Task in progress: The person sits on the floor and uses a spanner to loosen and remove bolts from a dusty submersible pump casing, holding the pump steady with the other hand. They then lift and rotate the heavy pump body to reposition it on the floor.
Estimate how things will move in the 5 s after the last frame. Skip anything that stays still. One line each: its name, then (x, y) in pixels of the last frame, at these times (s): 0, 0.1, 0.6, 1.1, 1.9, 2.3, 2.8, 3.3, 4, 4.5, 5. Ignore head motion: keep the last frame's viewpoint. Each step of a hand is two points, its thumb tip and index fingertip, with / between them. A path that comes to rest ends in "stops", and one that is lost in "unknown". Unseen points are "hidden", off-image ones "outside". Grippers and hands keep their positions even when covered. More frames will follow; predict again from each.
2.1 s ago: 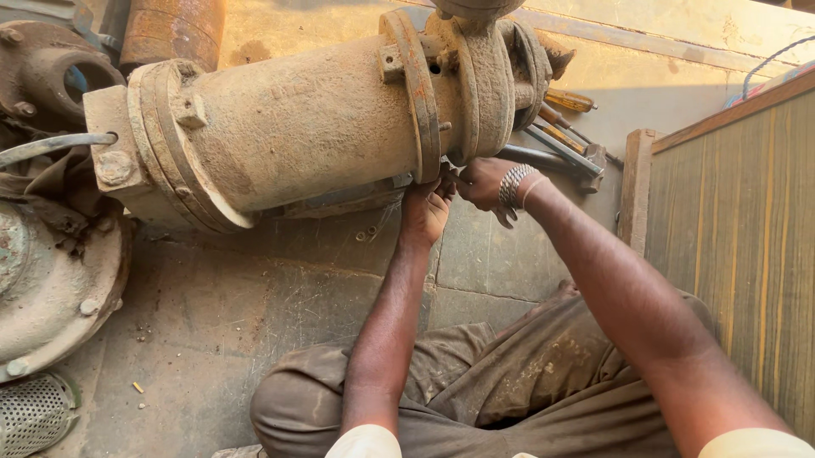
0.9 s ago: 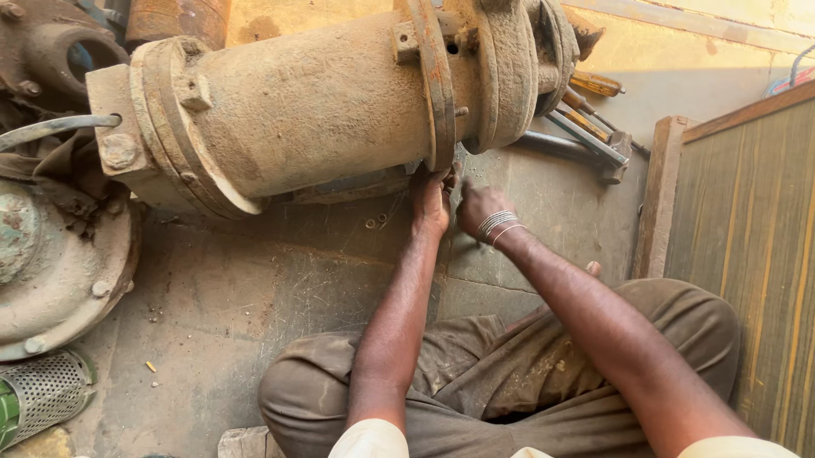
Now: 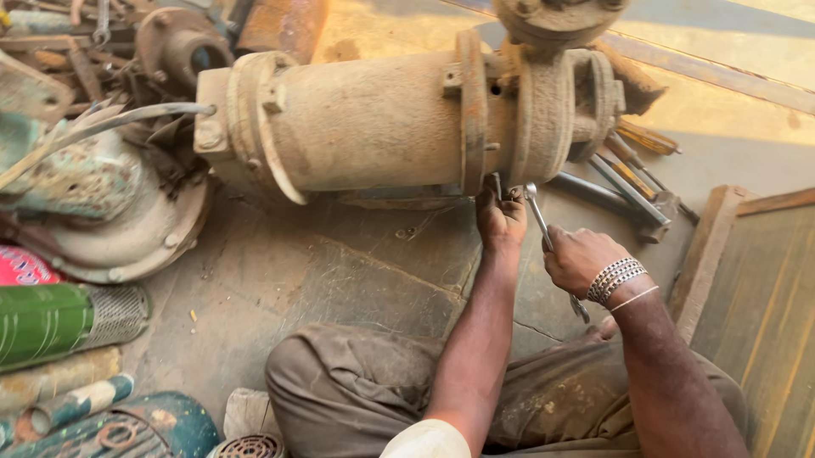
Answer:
steel combination spanner: (554, 252) (555, 251) (546, 261) (544, 260) (532, 260) stops
left hand: (481, 174)/(484, 166) (479, 177)/(483, 169) (475, 179)/(485, 165) (513, 175)/(505, 173) (474, 175)/(482, 157) (474, 171)/(483, 155) (470, 174)/(481, 160) (464, 176)/(471, 162) (466, 169)/(469, 159) (466, 180)/(469, 173) (485, 185)/(483, 180)
right hand: (549, 253)/(558, 247) (549, 252)/(558, 245) (545, 260)/(550, 248) (544, 261)/(549, 252) (534, 258)/(539, 252) (532, 260)/(537, 253) (532, 260)/(536, 252) (530, 261)/(537, 252) (530, 255)/(536, 249) stops

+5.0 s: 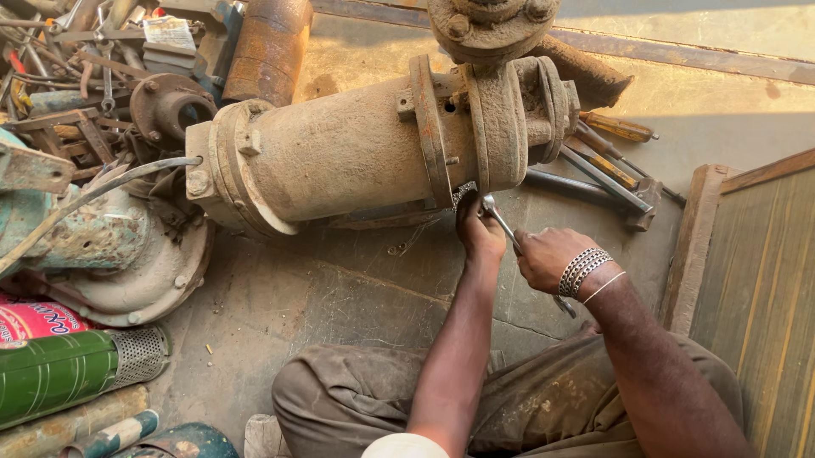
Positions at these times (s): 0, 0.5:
left hand: (475, 192)/(472, 187) (424, 234)/(405, 220)

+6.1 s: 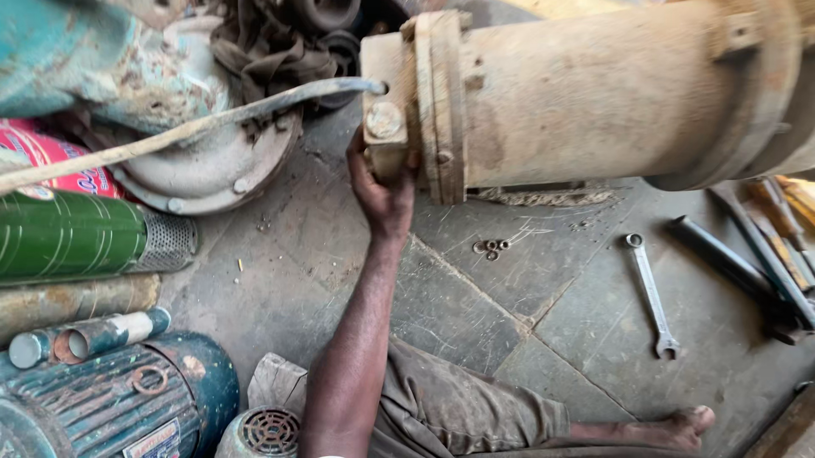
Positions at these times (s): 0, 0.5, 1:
dusty submersible pump: (630, 102) (640, 104) (644, 117)
left hand: (416, 151)/(371, 122) (464, 223)/(411, 177) (456, 218)/(429, 169)

